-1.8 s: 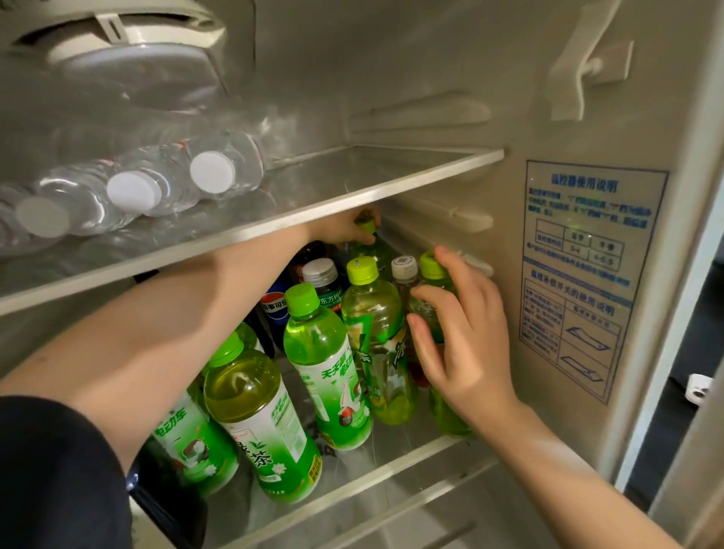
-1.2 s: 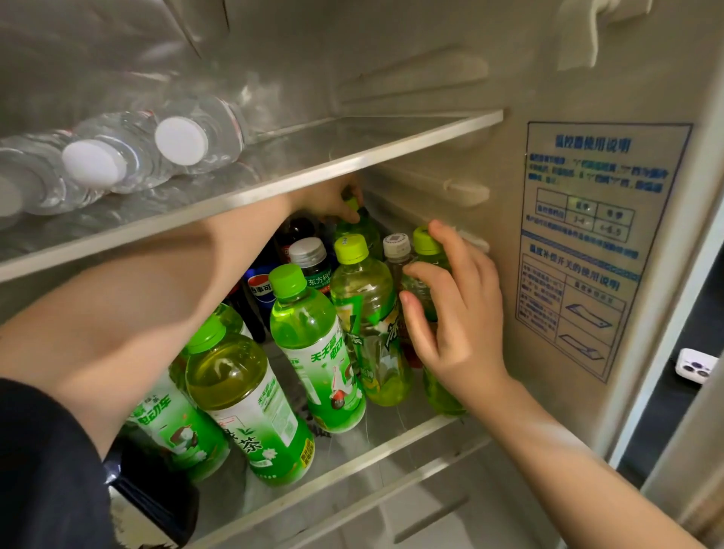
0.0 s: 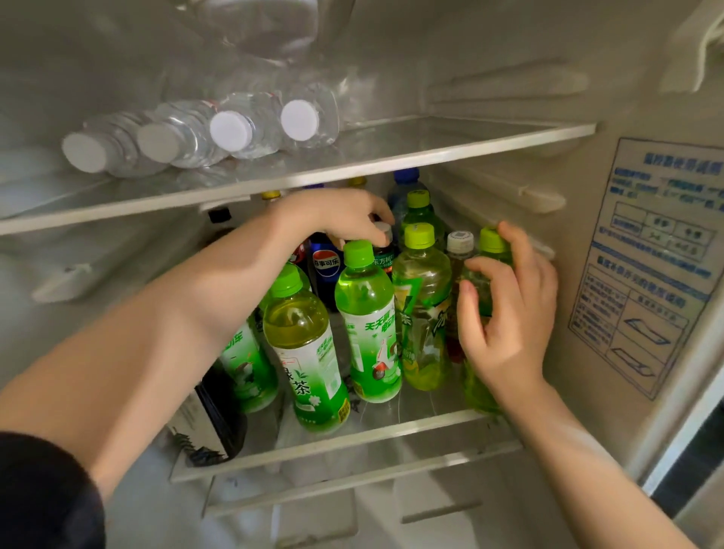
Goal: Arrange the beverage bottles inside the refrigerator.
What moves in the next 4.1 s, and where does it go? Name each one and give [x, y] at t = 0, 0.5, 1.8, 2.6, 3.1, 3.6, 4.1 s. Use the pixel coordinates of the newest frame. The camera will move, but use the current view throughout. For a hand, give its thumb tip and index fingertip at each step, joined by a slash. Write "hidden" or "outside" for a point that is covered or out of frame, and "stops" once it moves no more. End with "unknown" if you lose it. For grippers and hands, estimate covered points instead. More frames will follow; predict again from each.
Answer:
green tea bottle with green-white label: [369, 326] [369, 326] [366, 320] [373, 282] [367, 273] stops
dark tea bottle with flower label: [384, 260] [324, 289] [362, 306] stops
left hand: [388, 243]/[394, 226] [319, 243]/[328, 239] [367, 260]/[376, 242] [367, 258]/[379, 221] [375, 247]/[362, 197] [380, 244]/[357, 203] [380, 231]/[364, 192]

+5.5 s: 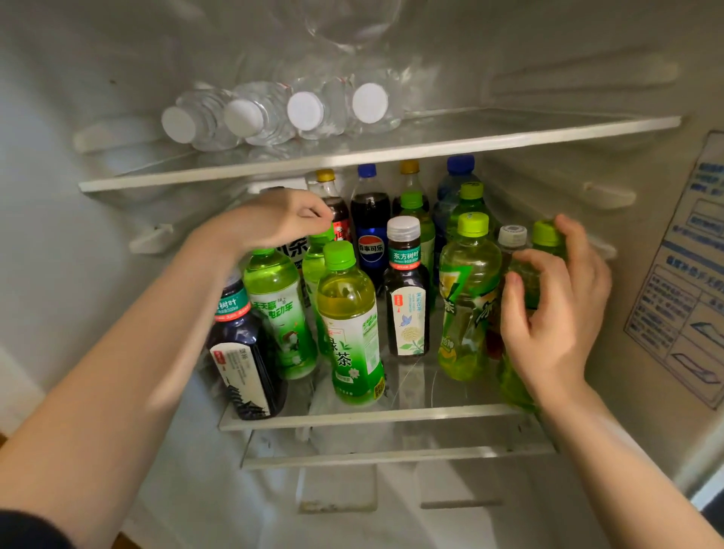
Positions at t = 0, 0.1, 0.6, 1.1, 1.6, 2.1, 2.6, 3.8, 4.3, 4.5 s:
green tea bottle with green-white label: [317, 283] [316, 277] [357, 255] [362, 253] [364, 250] [362, 260] stops
yellowish green tea bottle with green-white label: [350, 326] [350, 326] [350, 326] [350, 326] [350, 326] [350, 326] [345, 323] [321, 269] [323, 262] [323, 262]
left hand: [332, 228]/[337, 221] [331, 245]/[341, 226] [361, 220]/[358, 207] [360, 248]/[362, 201] [364, 244]/[371, 197] [340, 177]/[345, 174] [368, 337]/[316, 261] [343, 289]/[290, 255] [346, 280]/[294, 252] [346, 277]/[292, 252]

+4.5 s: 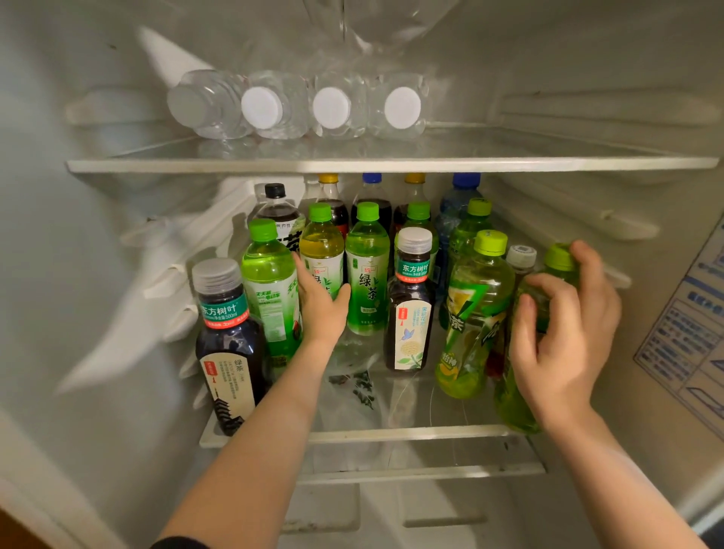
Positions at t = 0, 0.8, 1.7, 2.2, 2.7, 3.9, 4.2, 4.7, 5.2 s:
yellowish green tea bottle with green-white label: [324, 267] [334, 241] stops
green tea bottle with green-white label: [273, 297] [273, 297] [281, 286] [273, 277] [277, 273] [291, 263] stops
dark tea bottle with black-patterned label: [231, 348] [231, 348] [231, 348] [231, 348] [231, 348] [252, 327] [254, 330] [247, 328] [247, 328]
iced green tea bottle with lime cap: [537, 335] [545, 340] [543, 337] [545, 335] [543, 337] [453, 349] [408, 333] [402, 333] [316, 313]
iced green tea bottle with lime cap: [475, 315] [475, 315] [475, 315] [475, 315] [475, 315] [475, 315] [475, 315] [478, 317] [428, 320]
left hand: [345, 285]/[291, 254] [325, 333]/[308, 310] [315, 319]/[262, 304] [297, 309]/[251, 295] [300, 306]/[255, 288] [291, 367]/[221, 343] [306, 381]/[267, 354] [421, 397]/[378, 327] [342, 365]/[287, 318]
right hand: [531, 295]/[532, 282] [532, 302]/[539, 282] [536, 298]/[542, 279] [540, 296]/[545, 280] [537, 298]/[542, 282] [423, 373]/[488, 320] [386, 356]/[443, 299] [472, 320]/[513, 294] [410, 356]/[441, 320]

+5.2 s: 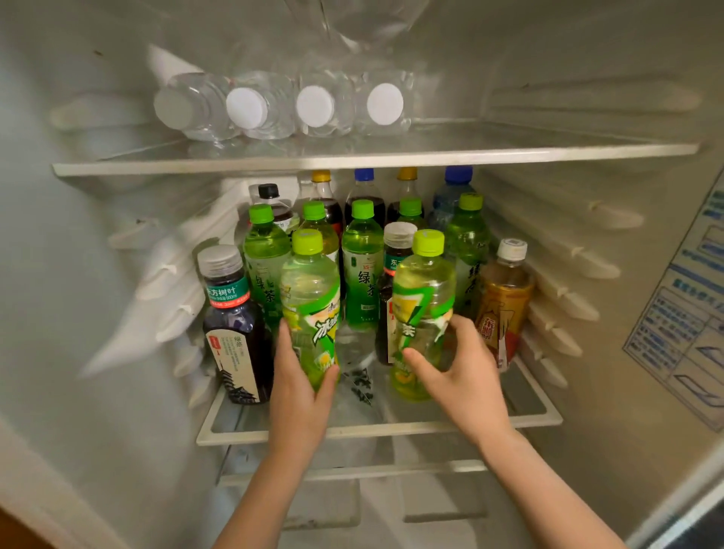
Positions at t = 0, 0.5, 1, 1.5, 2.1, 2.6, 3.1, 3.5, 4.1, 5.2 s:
green tea bottle with green-white label: [412, 222] [412, 222] [419, 243] [421, 249] [422, 251] [420, 252] [418, 257] stops
iced green tea bottle with lime cap: [421, 316] [381, 318] [381, 318] [381, 318] [381, 318] [381, 318] [381, 318] [381, 318] [382, 322] [472, 307]
amber iced tea bottle with white cap: [502, 306] [502, 306] [502, 306] [502, 306] [502, 306] [502, 306] [502, 306] [502, 306] [513, 324] [631, 369]
left hand: [338, 362]/[282, 317] [337, 366]/[280, 317] [384, 368]/[281, 306] [379, 364]/[279, 306] [380, 365]/[278, 305] [378, 365]/[277, 306] [376, 364]/[281, 306] [374, 363]/[280, 308] [406, 379]/[356, 329] [478, 345]/[451, 295]
right hand: [404, 352]/[435, 316] [442, 260]/[433, 246] [399, 219]/[411, 202] [401, 217]/[410, 211] [403, 218]/[412, 214] [407, 205]/[410, 193] [459, 209]/[465, 198] [451, 210]/[468, 190] [500, 268]/[480, 246] [581, 329]/[580, 291]

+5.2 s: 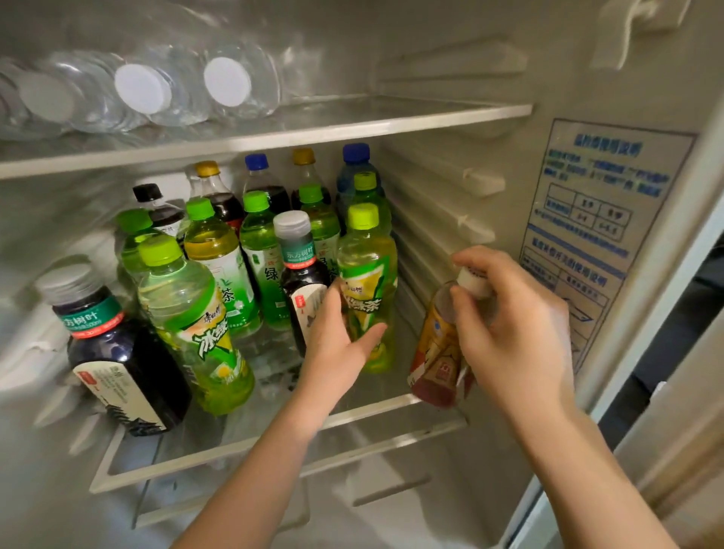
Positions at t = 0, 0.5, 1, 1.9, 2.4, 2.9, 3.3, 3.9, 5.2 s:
dark tea bottle with flower label: [307, 289] [307, 289] [307, 289] [300, 313] [190, 375] [138, 413] [175, 381] [236, 323] [241, 324]
iced green tea bottle with lime cap: [196, 328] [196, 328] [196, 328] [196, 328] [196, 328] [195, 328] [264, 308] [301, 292] [328, 276]
iced green tea bottle with lime cap: [368, 289] [386, 265] [384, 261] [355, 258] stops
amber iced tea bottle with white cap: [450, 340] [456, 344] [448, 339] [411, 332] [371, 335] stops
left hand: [387, 324]/[356, 278] [401, 313]/[370, 272] [401, 307]/[359, 267] [338, 347]/[276, 301] [258, 417]/[163, 363] [211, 441]/[111, 402] [232, 415]/[152, 370] [281, 355]/[217, 312] [265, 253]/[271, 191]
right hand: [461, 296]/[454, 259] [449, 291]/[453, 254] [440, 284]/[443, 253] [406, 270]/[401, 248] [331, 251]/[339, 223] [168, 337]/[201, 297] [238, 310]/[273, 284] [280, 284]/[317, 212] [294, 238]/[311, 193]

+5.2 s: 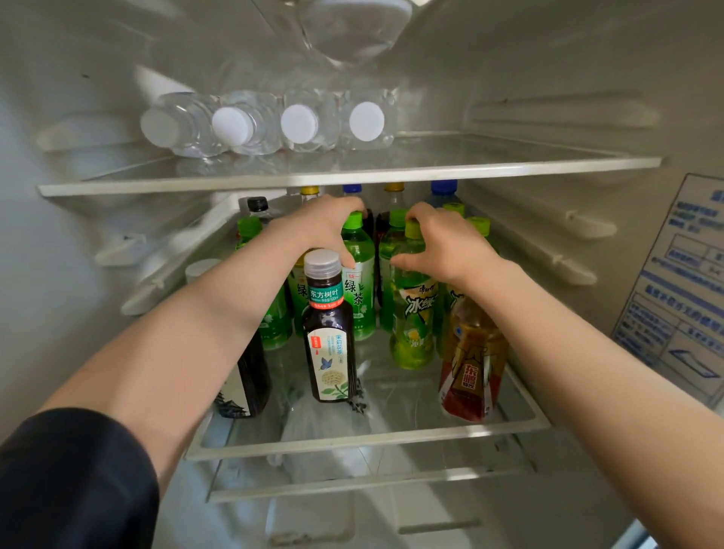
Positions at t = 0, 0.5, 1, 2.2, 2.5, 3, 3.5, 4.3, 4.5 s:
green tea bottle with green-white label: [358, 277] [348, 233] stops
dark tea bottle with flower label: [328, 331] [328, 331] [333, 328] [359, 302] stops
dark tea bottle with black-patterned label: [240, 368] [240, 368] [240, 368] [240, 368] [240, 368] [240, 335] [298, 311] [305, 305] [306, 307]
left hand: [352, 268]/[362, 212] [326, 267]/[317, 248] [357, 361]/[301, 304] [379, 336]/[333, 293] [325, 342]/[289, 319] [265, 364]/[199, 333] [318, 335]/[283, 302] [322, 339]/[274, 311] [311, 347]/[288, 329]
right hand: [388, 258]/[406, 218] [387, 253]/[412, 217] [393, 246]/[423, 206] [458, 345]/[505, 301] [460, 343]/[504, 302] [462, 342]/[506, 301] [461, 343]/[506, 300] [458, 347]/[502, 298] [446, 350]/[483, 296]

